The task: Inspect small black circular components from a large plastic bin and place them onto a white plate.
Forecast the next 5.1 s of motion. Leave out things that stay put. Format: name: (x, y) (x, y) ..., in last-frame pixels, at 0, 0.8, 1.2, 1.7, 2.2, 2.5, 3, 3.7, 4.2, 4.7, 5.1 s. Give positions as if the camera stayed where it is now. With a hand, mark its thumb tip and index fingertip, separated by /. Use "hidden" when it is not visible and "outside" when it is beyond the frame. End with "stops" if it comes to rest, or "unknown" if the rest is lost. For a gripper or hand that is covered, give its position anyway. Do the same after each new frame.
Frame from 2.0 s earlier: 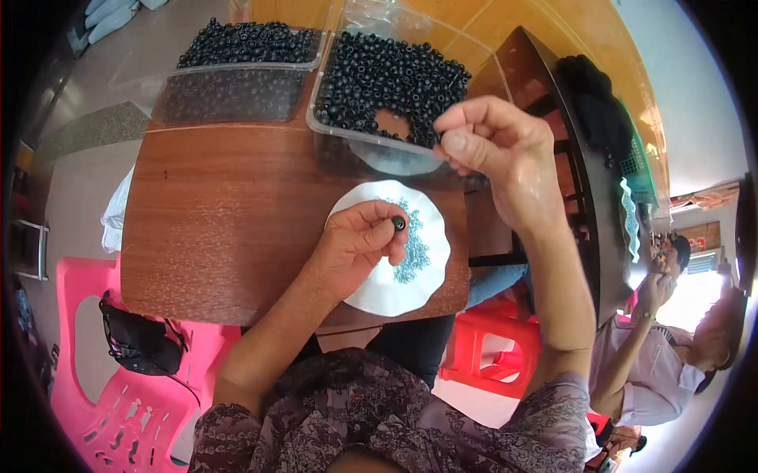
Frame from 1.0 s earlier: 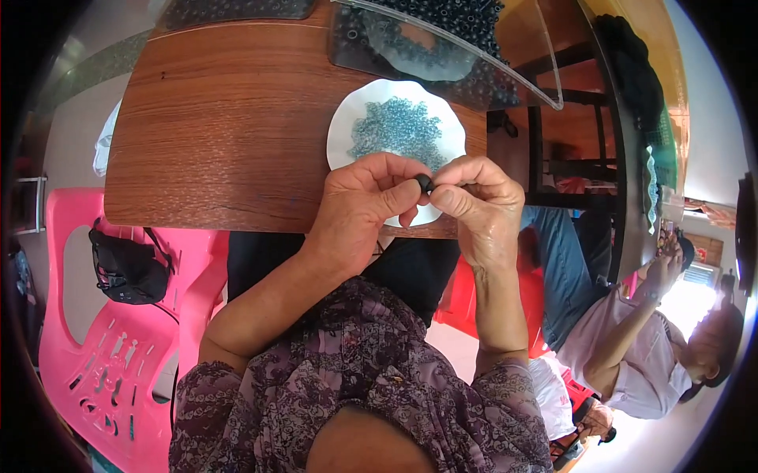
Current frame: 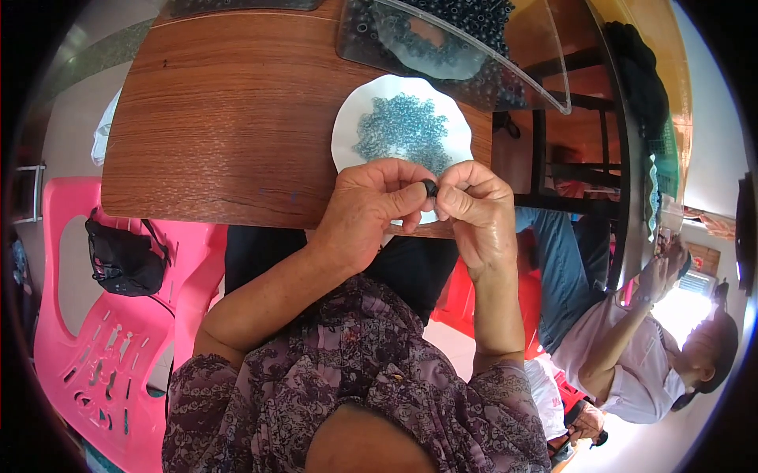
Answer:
black round bead: (429, 188) (425, 211) (424, 182) hidden hidden hidden hidden hidden hidden hidden hidden
left hand: (423, 185)/(430, 180) (423, 209)/(427, 206) (412, 179)/(420, 169) unknown
right hand: (445, 186)/(442, 179) (428, 209)/(428, 202) (447, 201)/(436, 173) (437, 168)/(439, 153) (412, 169)/(412, 153) (403, 168)/(403, 151) (401, 163)/(402, 150) (382, 181)/(386, 170) (403, 176)/(412, 159) (415, 177)/(421, 162) (409, 180)/(411, 164)

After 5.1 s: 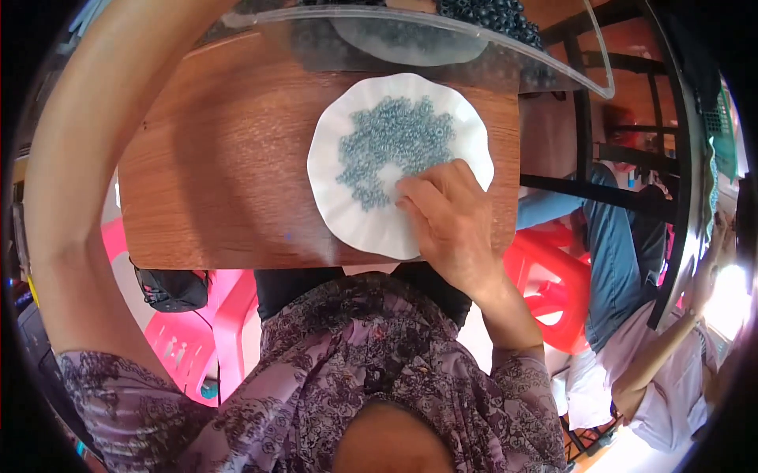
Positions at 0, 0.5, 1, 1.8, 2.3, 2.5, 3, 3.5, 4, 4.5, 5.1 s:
tiny metal spring: hidden hidden hidden hidden (428, 172) (426, 178) (424, 192) (427, 194) (424, 196) (425, 193) (430, 198)
left hand: outside (375, 23)/(376, 16) (308, 139)/(320, 124) (310, 145)/(324, 132) (362, 181)/(372, 166) (404, 202)/(405, 187) (411, 194)/(416, 182) (412, 195)/(416, 184) (411, 192)/(414, 190) (409, 185)/(414, 191) (420, 191)/(420, 197)
right hand: (421, 200)/(419, 185) (429, 187)/(422, 175) (403, 183)/(403, 176) (425, 195)/(420, 186) (435, 182)/(434, 165) (442, 185)/(438, 169) (431, 197)/(435, 184) (433, 201)/(440, 195) (433, 194)/(439, 194) (423, 206)/(435, 196) (433, 206)/(445, 198)

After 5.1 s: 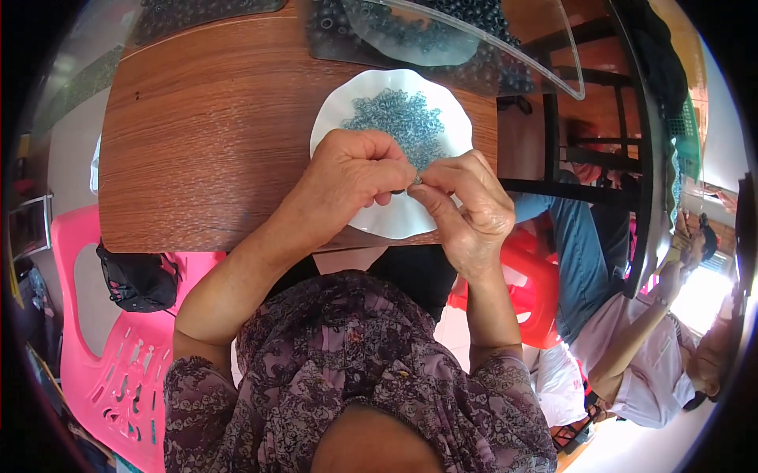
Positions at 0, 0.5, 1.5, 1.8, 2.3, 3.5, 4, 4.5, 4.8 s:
black round bead: hidden hidden (361, 141) (351, 141) (343, 133) (344, 128) (354, 143) (379, 162) (389, 172)
left hand: (409, 172)/(408, 179) (411, 181)/(410, 178) (356, 138)/(362, 124) (346, 140)/(354, 124) (332, 133)/(343, 116) (338, 126)/(346, 116) (356, 150)/(360, 128) (372, 167)/(380, 147) (383, 176)/(393, 158)
right hand: (418, 189)/(432, 179) (418, 186)/(431, 178) (418, 179)/(413, 168) (409, 187)/(400, 174) (412, 186)/(405, 171) (390, 172)/(389, 163) (411, 176)/(418, 167) (410, 188)/(420, 177) (411, 197)/(415, 188)

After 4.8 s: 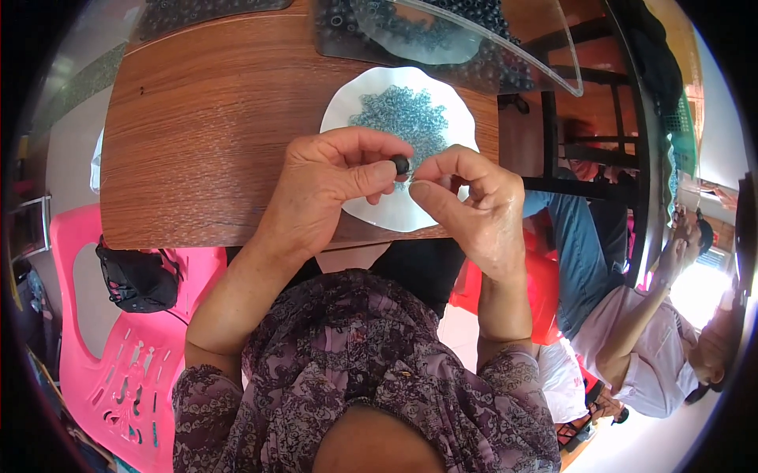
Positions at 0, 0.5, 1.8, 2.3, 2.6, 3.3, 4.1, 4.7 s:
black round bead: (400, 164) (412, 167) (423, 167) (425, 170) (433, 163) (424, 129) (420, 117) (403, 92)
tiny metal spring: (410, 180) (429, 184) (436, 179) hidden hidden hidden hidden hidden
left hand: (394, 168)/(404, 151) (403, 163)/(415, 157) (414, 163)/(427, 155) (419, 174)/(428, 162) (429, 164)/(437, 157) (421, 125)/(427, 126) (412, 120)/(423, 112) (398, 96)/(409, 89)
right hand: (421, 190)/(425, 180) (437, 191)/(436, 182) (445, 185)/(444, 178) (437, 182)/(440, 175) (441, 169)/(453, 168) (446, 8)/(436, 7) (452, 8)/(460, 0) (467, 72)/(472, 64)

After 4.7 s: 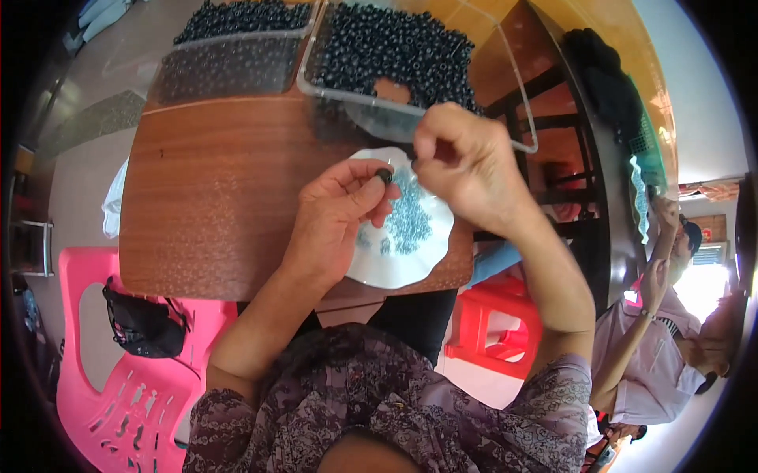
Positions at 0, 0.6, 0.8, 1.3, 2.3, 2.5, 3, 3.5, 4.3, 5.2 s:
black round bead: (384, 176) (392, 218) (391, 217) (400, 224) (419, 251) (420, 257) (422, 263) (422, 278) hidden hidden
small black plug: (413, 158) (402, 221) (403, 218) (414, 233) (426, 256) (427, 260) hidden hidden hidden hidden
left hand: (380, 180)/(388, 172) (386, 221)/(392, 210) (384, 221)/(391, 207) (388, 225)/(403, 215) (412, 252)/(418, 243) (414, 258)/(419, 252) (419, 263)/(423, 257) (419, 277)/(422, 274) (267, 110)/(266, 82) (382, 54)/(384, 51)
right hand: (431, 157)/(433, 151) (415, 230)/(421, 223) (409, 228)/(414, 220) (422, 240)/(428, 229) (425, 262)/(428, 239) (426, 273)/(422, 245) (430, 277)/(418, 247) (422, 287)/(419, 265) (409, 241)/(407, 224) (393, 238)/(397, 225)

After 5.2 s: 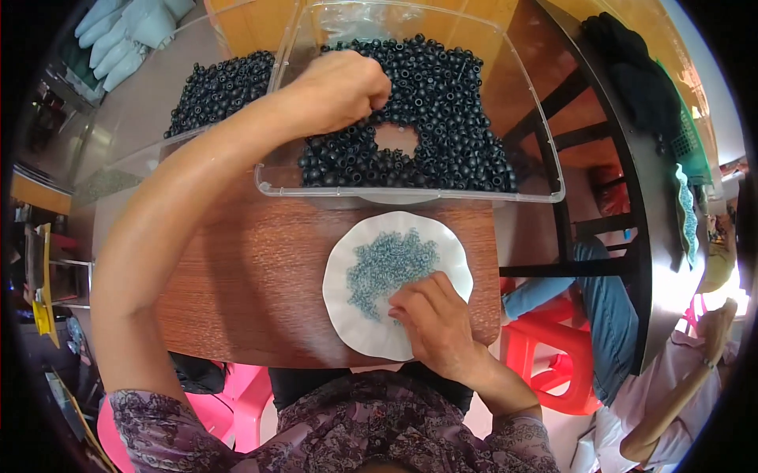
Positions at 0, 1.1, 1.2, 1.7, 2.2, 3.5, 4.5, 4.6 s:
black round bead: hidden (397, 170) (398, 232) (392, 316) (398, 314) (410, 322) (393, 289) (391, 289)
left hand: (368, 103)/(371, 98) (386, 174)/(403, 150) (391, 239)/(406, 206) (379, 319)/(400, 297) (386, 314)/(408, 299) (405, 329)/(414, 312) (380, 290)/(403, 287) (381, 290)/(402, 288)
right hand: (403, 309)/(402, 301) (416, 327)/(413, 318) (419, 331)/(414, 321) (429, 338)/(432, 325) (430, 334)/(434, 322) (414, 335)/(423, 326) (460, 175)/(465, 159) (429, 122)/(428, 111)

